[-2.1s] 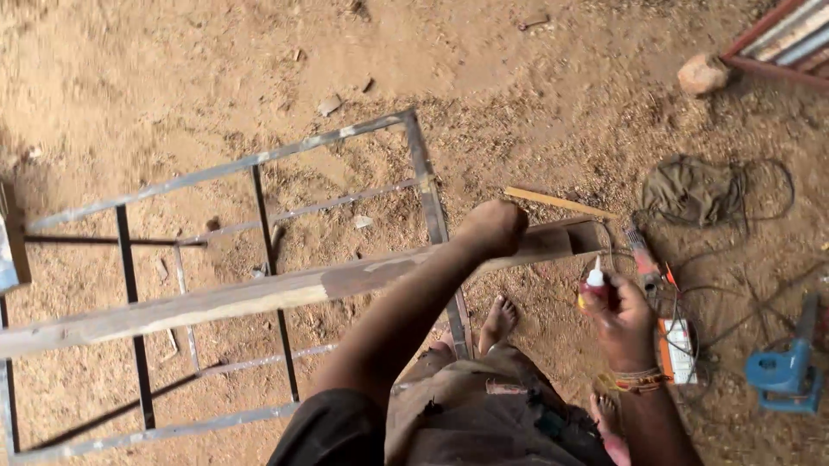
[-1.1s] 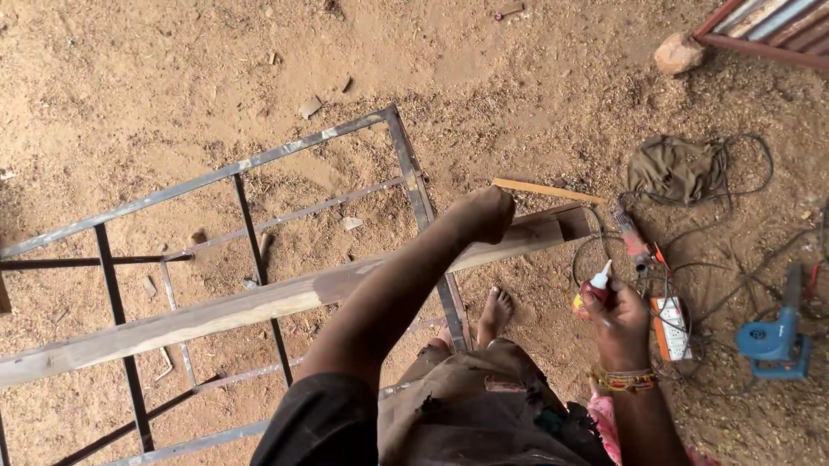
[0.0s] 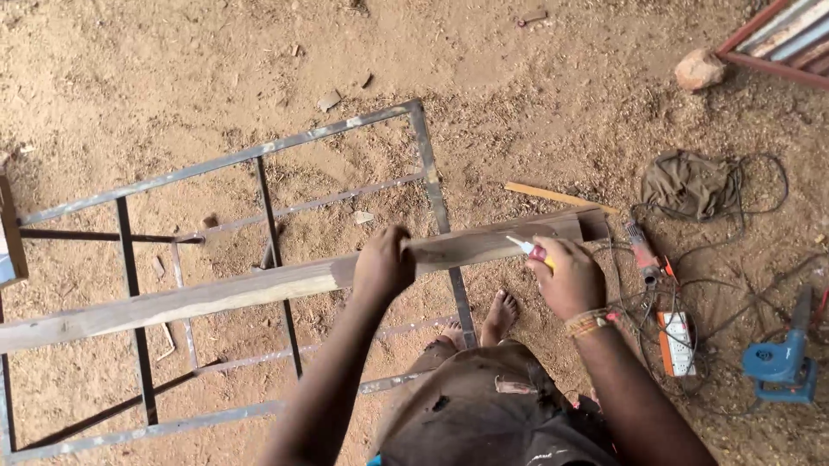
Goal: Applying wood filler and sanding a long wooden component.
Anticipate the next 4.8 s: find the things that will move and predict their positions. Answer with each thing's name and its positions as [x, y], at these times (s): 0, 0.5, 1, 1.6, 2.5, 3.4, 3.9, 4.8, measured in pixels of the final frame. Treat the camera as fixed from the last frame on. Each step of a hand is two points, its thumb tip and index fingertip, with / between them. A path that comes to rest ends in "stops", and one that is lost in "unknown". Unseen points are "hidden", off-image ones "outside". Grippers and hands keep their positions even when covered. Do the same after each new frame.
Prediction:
small red glue bottle with white nozzle: [535, 251] [521, 243] [538, 246] [559, 243] [569, 242] [562, 245] [543, 233] [541, 230]
left hand: [403, 250]/[405, 238] [392, 310]/[390, 302] [386, 308]/[385, 302] [389, 309]/[388, 303] [394, 309]/[395, 303] [486, 275]/[482, 225] [483, 258]/[482, 221] [480, 257]/[478, 217]
right hand: [529, 259]/[540, 238] [518, 255]/[523, 232] [536, 258]/[540, 235] [558, 257]/[562, 236] [566, 259]/[571, 236] [545, 252]/[556, 219] [523, 257]/[530, 215] [521, 253]/[527, 214]

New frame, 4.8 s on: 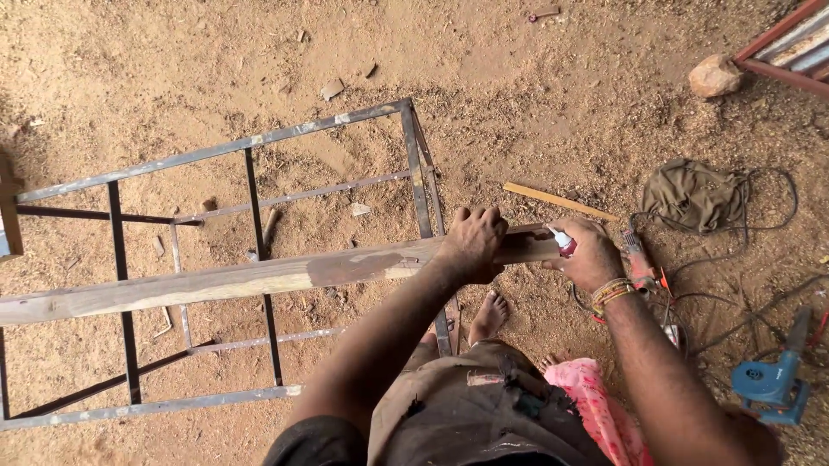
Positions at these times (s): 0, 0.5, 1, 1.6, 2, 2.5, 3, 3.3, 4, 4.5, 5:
small red glue bottle with white nozzle: [565, 243] [559, 235] [560, 232] [568, 290] [549, 320] [511, 279] [437, 263] [385, 228] [389, 223] stops
left hand: [498, 268]/[499, 225] [503, 265]/[498, 216] [505, 261]/[496, 223] [541, 335]/[545, 290] [537, 344]/[541, 321] [517, 298]/[515, 288] [443, 274]/[439, 262] [397, 235]/[385, 228] [399, 228]/[383, 214] stops
right hand: [542, 266]/[552, 226] [538, 262]/[544, 222] [539, 259]/[544, 220] [544, 294]/[568, 246] [538, 334]/[574, 288] [811, 445]/outside [817, 385]/[803, 367] [590, 243]/[585, 238] [501, 216]/[495, 219] [566, 202]/[559, 207] [562, 238]/[570, 216]

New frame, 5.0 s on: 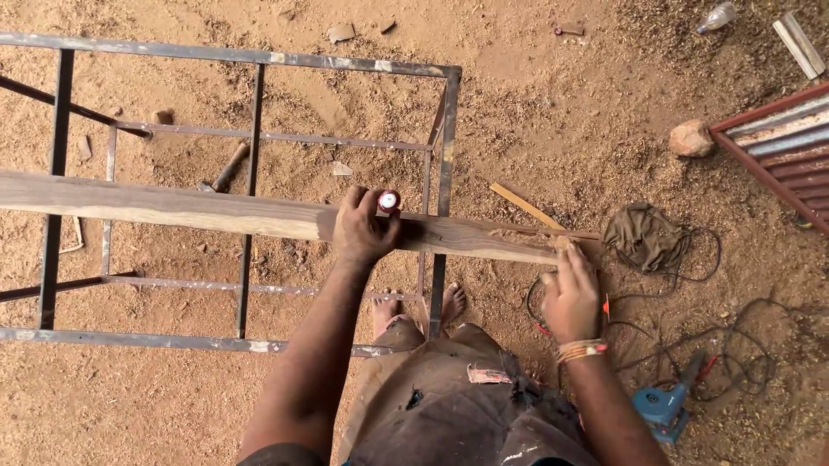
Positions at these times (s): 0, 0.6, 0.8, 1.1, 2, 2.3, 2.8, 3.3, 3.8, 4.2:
right hand: [552, 271]/[565, 252] [524, 271]/[552, 239] [509, 272]/[535, 238] [491, 275]/[514, 234] [471, 268]/[503, 226] [487, 267]/[527, 234] [478, 270]/[509, 233] [511, 269]/[547, 239] [461, 267]/[495, 228] [546, 262]/[589, 239]

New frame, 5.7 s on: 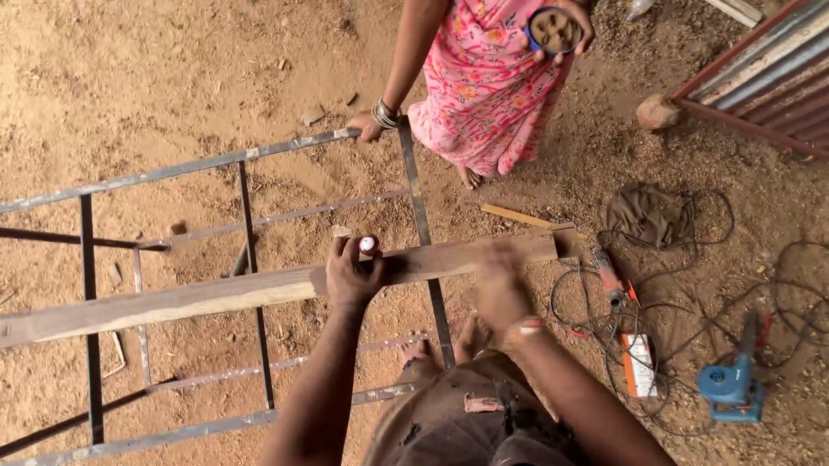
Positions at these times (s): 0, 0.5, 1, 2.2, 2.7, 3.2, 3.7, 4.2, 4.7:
small red glue bottle with white nozzle: [368, 247] [363, 231] [359, 169] hidden hidden hidden [632, 3] stops
red angle grinder with orange sanding disc: [607, 276] [607, 276] [607, 276] [631, 282] outside [787, 366] [744, 442] outside outside
left hand: [377, 255]/[361, 241] [378, 228]/[368, 217] [360, 161]/[356, 164] unknown
right hand: [477, 282]/[479, 244] [603, 405]/[615, 412] outside [589, 309]/[592, 310] outside [740, 343]/[731, 334] [679, 418]/[665, 373] [593, 461]/[602, 436] outside/[474, 439]

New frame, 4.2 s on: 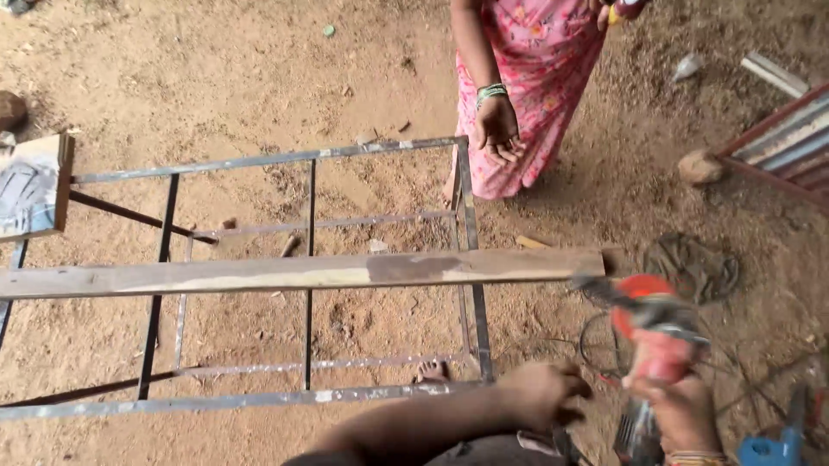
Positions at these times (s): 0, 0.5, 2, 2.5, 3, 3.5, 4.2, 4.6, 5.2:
red angle grinder with orange sanding disc: [662, 360] [504, 338] [544, 315] [650, 354] [593, 326] [554, 311] [728, 459] [680, 456] [551, 359]
long wooden beam: [254, 274] [254, 274] [254, 274] [254, 274] [254, 274] [254, 274] [244, 287] [240, 268] [271, 259]
left hand: [579, 424]/[589, 397] [447, 347]/[438, 333] [483, 319]/[481, 314] [615, 456]/[583, 423] [559, 435]/[578, 420] [438, 391]/[438, 395] [384, 278]/[390, 268] [401, 292]/[399, 275] [438, 341]/[418, 319]
right hand: [638, 378]/[647, 363] [508, 368]/[527, 337] [544, 356]/[555, 338] [622, 372]/[629, 371] [576, 352]/[586, 345] [546, 344]/[553, 333] [661, 429]/[665, 411] [641, 454]/[652, 443] [549, 411]/[568, 391]

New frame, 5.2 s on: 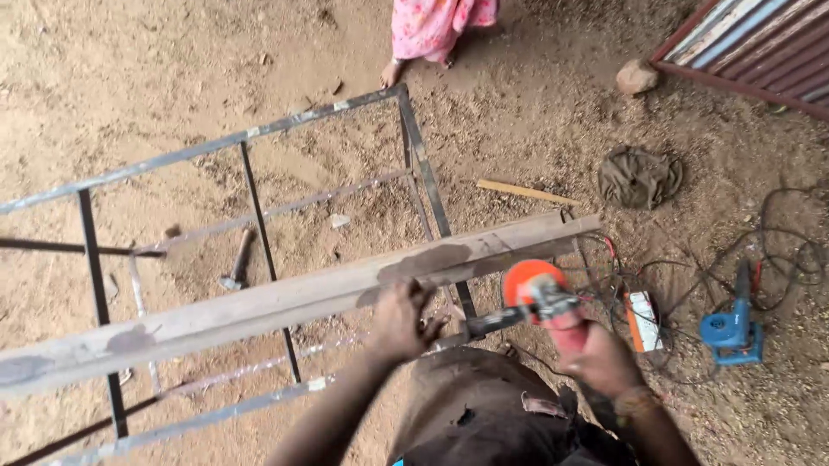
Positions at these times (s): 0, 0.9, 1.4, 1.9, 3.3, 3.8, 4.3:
red angle grinder with orange sanding disc: [566, 331] [619, 331] [564, 313] [532, 315] [660, 311] [648, 305] [640, 317]
left hand: [438, 325]/[410, 304] [560, 362]/[560, 352] [497, 305]/[495, 301] [469, 322]/[470, 311] [617, 398]/[636, 380] [597, 392]/[618, 384] [596, 362]/[582, 375]
right hand: [559, 364]/[572, 337] [601, 346]/[605, 332] [562, 343]/[568, 326] [533, 346]/[538, 318] [634, 323]/[629, 324] [621, 316]/[611, 314] [620, 329]/[613, 310]

